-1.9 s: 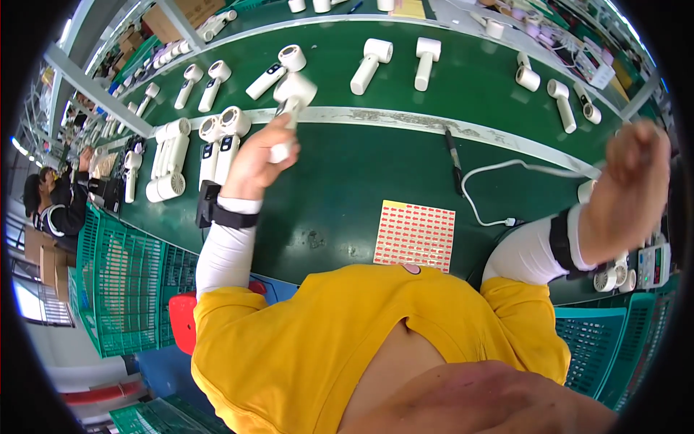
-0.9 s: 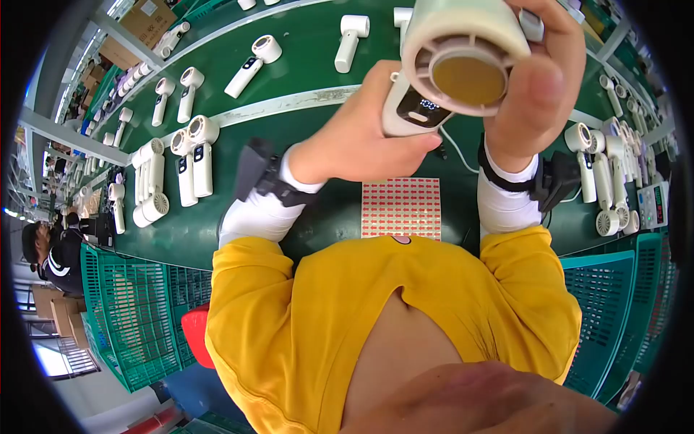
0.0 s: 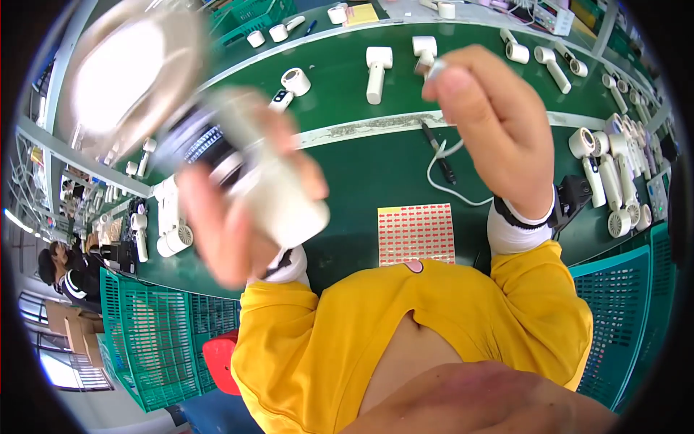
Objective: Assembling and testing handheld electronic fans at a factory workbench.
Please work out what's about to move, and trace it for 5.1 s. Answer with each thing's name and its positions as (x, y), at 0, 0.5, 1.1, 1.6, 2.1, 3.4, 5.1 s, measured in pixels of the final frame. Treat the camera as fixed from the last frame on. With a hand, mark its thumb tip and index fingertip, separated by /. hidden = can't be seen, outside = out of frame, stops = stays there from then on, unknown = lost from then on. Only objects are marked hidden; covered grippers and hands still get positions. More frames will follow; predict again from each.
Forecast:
white handheld fan: (201, 136) (335, 117) (321, 90) (167, 314) (378, 57) (431, 57) (431, 57)
white handheld fan: (220, 197) (220, 197) (220, 197) (220, 197) (220, 197) (238, 177) (198, 351)
white charging cable: (436, 163) (415, 184) (418, 172) (461, 145) (533, 142) (449, 163) (483, 127)
left hand: (204, 197)/(231, 119) (335, 137)/(365, 77) (372, 137)/(349, 64) (194, 351)/(152, 241) (373, 78)/(364, 67) (248, 182)/(253, 181) (166, 362)/(106, 264)
right hand: (454, 72)/(437, 82) (410, 143)/(437, 161) (394, 107)/(411, 129) (493, 66)/(480, 93) unknown

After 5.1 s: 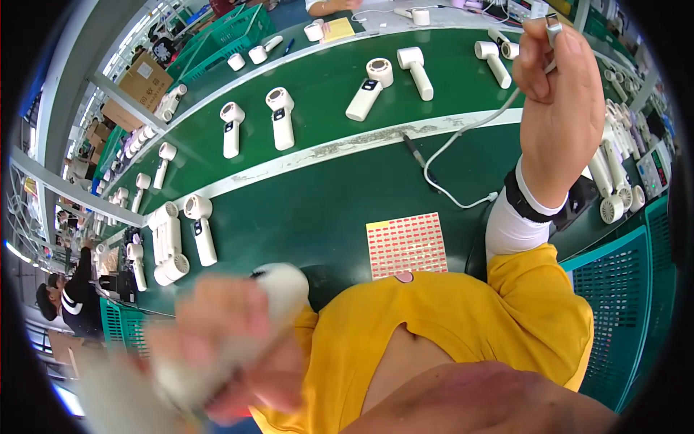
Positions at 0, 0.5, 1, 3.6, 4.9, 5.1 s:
white handheld fan: (201, 353) (300, 144) (316, 130) (429, 60) stops
white handheld fan: (201, 229) (201, 229) (201, 229) (219, 133) (207, 341) (173, 328)
white charging cable: (461, 132) (389, 190) (387, 192) (451, 151) (455, 156) (478, 180)
left hand: (169, 367)/(111, 273) (318, 149)/(344, 124) (340, 178)/(341, 109) (249, 168)/(237, 150) (247, 375)/(179, 311) (196, 384)/(113, 309)
right hand: (574, 49)/(532, 24) (389, 126)/(396, 140) (372, 140)/(387, 154) (580, 24)/(548, 31) (574, 60)/(526, 55) (621, 79)/(583, 80)

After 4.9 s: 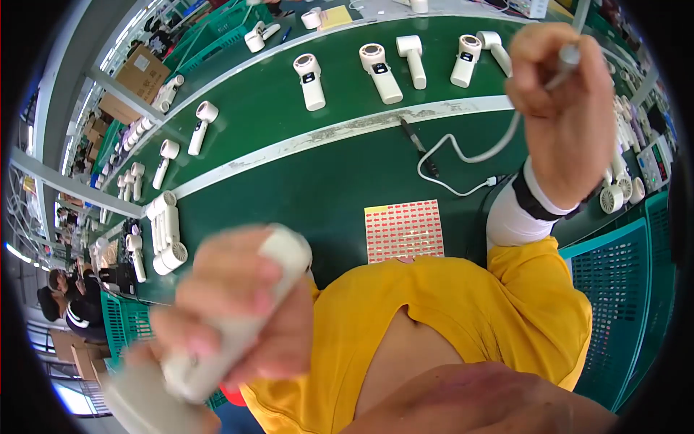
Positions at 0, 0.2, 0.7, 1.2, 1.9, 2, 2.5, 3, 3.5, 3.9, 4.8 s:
white handheld fan: (206, 342) (172, 336) (287, 84) (278, 114) (303, 92) (306, 89) (244, 69) (125, 284) (310, 67) (308, 64) (303, 92)
white handheld fan: (202, 126) (202, 126) (202, 126) (202, 126) (202, 126) (202, 126) (202, 126) (202, 126) (202, 126) (202, 126) (200, 111)
white handheld fan: (309, 81) (309, 81) (309, 81) (309, 81) (309, 81) (309, 81) (309, 81) (309, 81) (309, 81) (309, 81) (386, 55)
white charging cable: (455, 146) (480, 172) (436, 161) (399, 186) (382, 181) (386, 179) (422, 155) (567, 183) (568, 179) (564, 171) (425, 161)
left hand: (246, 381)/(173, 323) (197, 393)/(108, 323) (247, 152)/(281, 93) (307, 130)/(336, 72) (343, 146)/(304, 56) (349, 137)/(297, 46) (237, 117)/(265, 57) (144, 298)/(98, 261) (302, 90)/(294, 82) (315, 91)/(307, 86) (268, 104)/(269, 103)
right hand: (581, 50)/(530, 42) (629, 74)/(591, 72) (435, 102)/(434, 110) (400, 149)/(417, 157) (381, 119)/(395, 133) (379, 110)/(392, 125) (398, 91)/(404, 101) (344, 159)/(365, 151) (364, 210)/(380, 197) (365, 210)/(382, 198) (397, 61)/(401, 67)

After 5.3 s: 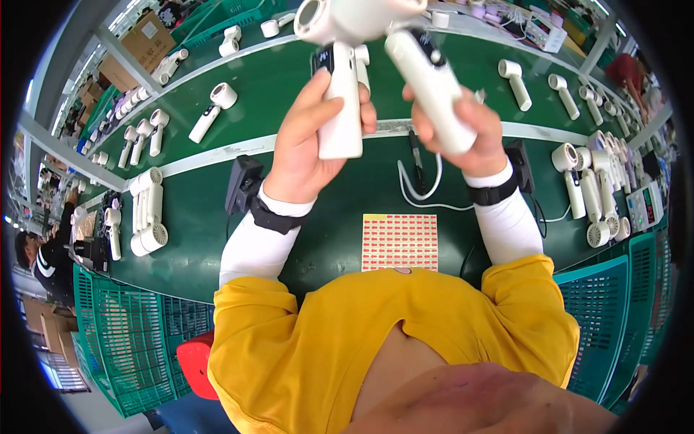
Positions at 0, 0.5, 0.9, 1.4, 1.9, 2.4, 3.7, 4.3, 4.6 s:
white handheld fan: (338, 81) outside (141, 409) (175, 300) (151, 288) (157, 254) (146, 243) (155, 210) (160, 200)
white handheld fan: (425, 71) (473, 112) (426, 114) (418, 123) (406, 128) (394, 121) (369, 131) (336, 132) (334, 131)
white charging cable: (410, 190) (410, 217) (393, 203) (438, 223) (427, 226) (539, 245) (526, 247) (519, 253) (516, 255)
left hand: (336, 90)/(354, 74) (329, 150)/(326, 97) (346, 171)/(332, 105) (352, 186)/(333, 110) (326, 170)/(326, 91) (323, 170)/(321, 95) (311, 188)/(296, 104) (298, 187)/(278, 109) (297, 185)/(278, 108)
right hand: (463, 95)/(403, 86) (480, 181)/(400, 124) (423, 157)/(395, 110) (406, 164)/(392, 118) (398, 174)/(386, 119) (399, 161)/(384, 114) (381, 153)/(365, 118) (358, 151)/(339, 128) (353, 151)/(336, 124)

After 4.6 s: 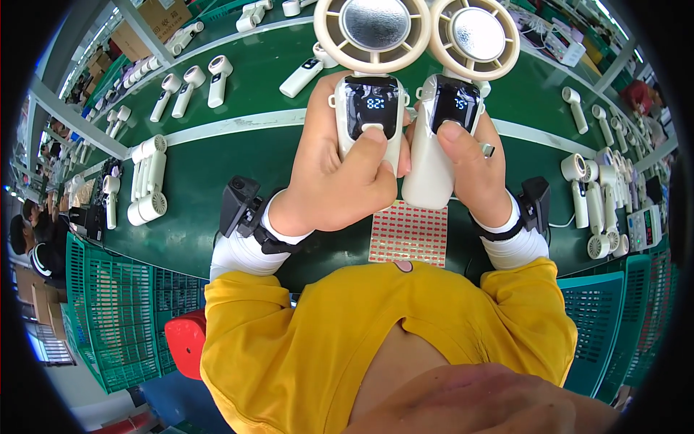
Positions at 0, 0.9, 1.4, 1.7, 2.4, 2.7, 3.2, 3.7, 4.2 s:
white handheld fan: (371, 100) (365, 104) (363, 104) (363, 104) (314, 138) (307, 150) (323, 151) stops
white handheld fan: (453, 104) (447, 106) (446, 105) (446, 103) (359, 134) (340, 155) (352, 155) stops
white handheld fan: (218, 80) (218, 80) (218, 80) (218, 80) (218, 80) (218, 80) (218, 80) (267, 68) (266, 66)
white handheld fan: (188, 91) (188, 91) (188, 91) (188, 91) (188, 91) (188, 91) (188, 91) (188, 91) (230, 68)
white charging cable: (562, 225) (558, 228) (558, 229) (559, 228) (397, 185) (386, 197) (408, 197) (382, 191) (371, 186)
left hand: (385, 149)/(375, 76) (369, 149)/(371, 69) (368, 150)/(369, 72) (378, 148)/(368, 79) (328, 144)/(320, 131) (318, 144)/(308, 145) (283, 107)/(275, 118) (285, 71)/(273, 81) (272, 75)/(259, 81)
right hand: (445, 126)/(422, 103) (438, 128)/(420, 101) (439, 128)/(419, 100) (436, 124)/(419, 102) (352, 141)/(356, 141) (335, 159)/(347, 166) (361, 148)/(379, 151) (358, 170)/(370, 176) (359, 194)/(372, 197)

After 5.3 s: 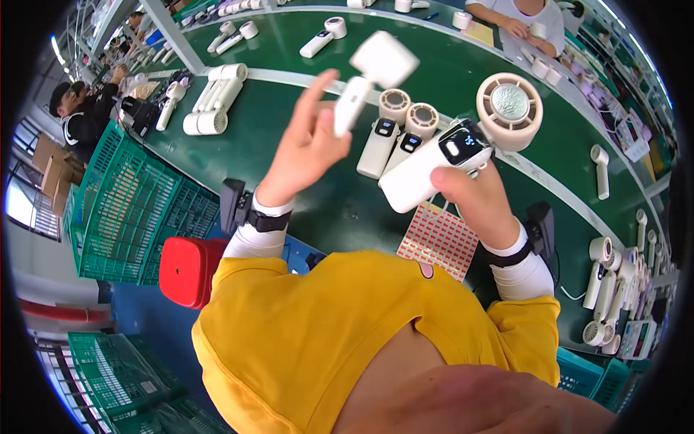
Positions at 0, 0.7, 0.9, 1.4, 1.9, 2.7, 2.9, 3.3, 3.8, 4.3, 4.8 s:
white handheld fan: (464, 143) (410, 152) (443, 144) (490, 106) (499, 104) (516, 108) (515, 112) (516, 118) (472, 123) (436, 146) (439, 154)
white handheld fan: (367, 81) (305, 130) (324, 115) (360, 23) (421, 4) (461, 87) (459, 93) (456, 101) (376, 87) (350, 126) (351, 140)
white charging cable: (445, 206) (460, 171) (437, 214) (471, 201) (497, 209) (498, 204) (499, 202) (501, 202) (466, 205) (453, 200) (469, 203)
left hand: (341, 125)/(344, 100) (297, 142)/(290, 135) (302, 131)/(311, 131) (313, 23)/(334, 5) (415, 86)/(419, 32) (453, 138)/(462, 87) (452, 142)/(462, 89) (449, 147)/(459, 85) (377, 80)/(379, 87) (362, 118)/(352, 122) (362, 67)/(351, 66)
right hand: (437, 173)/(424, 146) (426, 184)/(410, 154) (429, 183)/(411, 155) (464, 149)/(446, 126) (496, 135)/(481, 117) (502, 133)/(495, 101) (501, 137)/(496, 102) (503, 144)/(492, 106) (467, 122)/(473, 121) (441, 149)/(443, 148) (457, 171)/(455, 150)

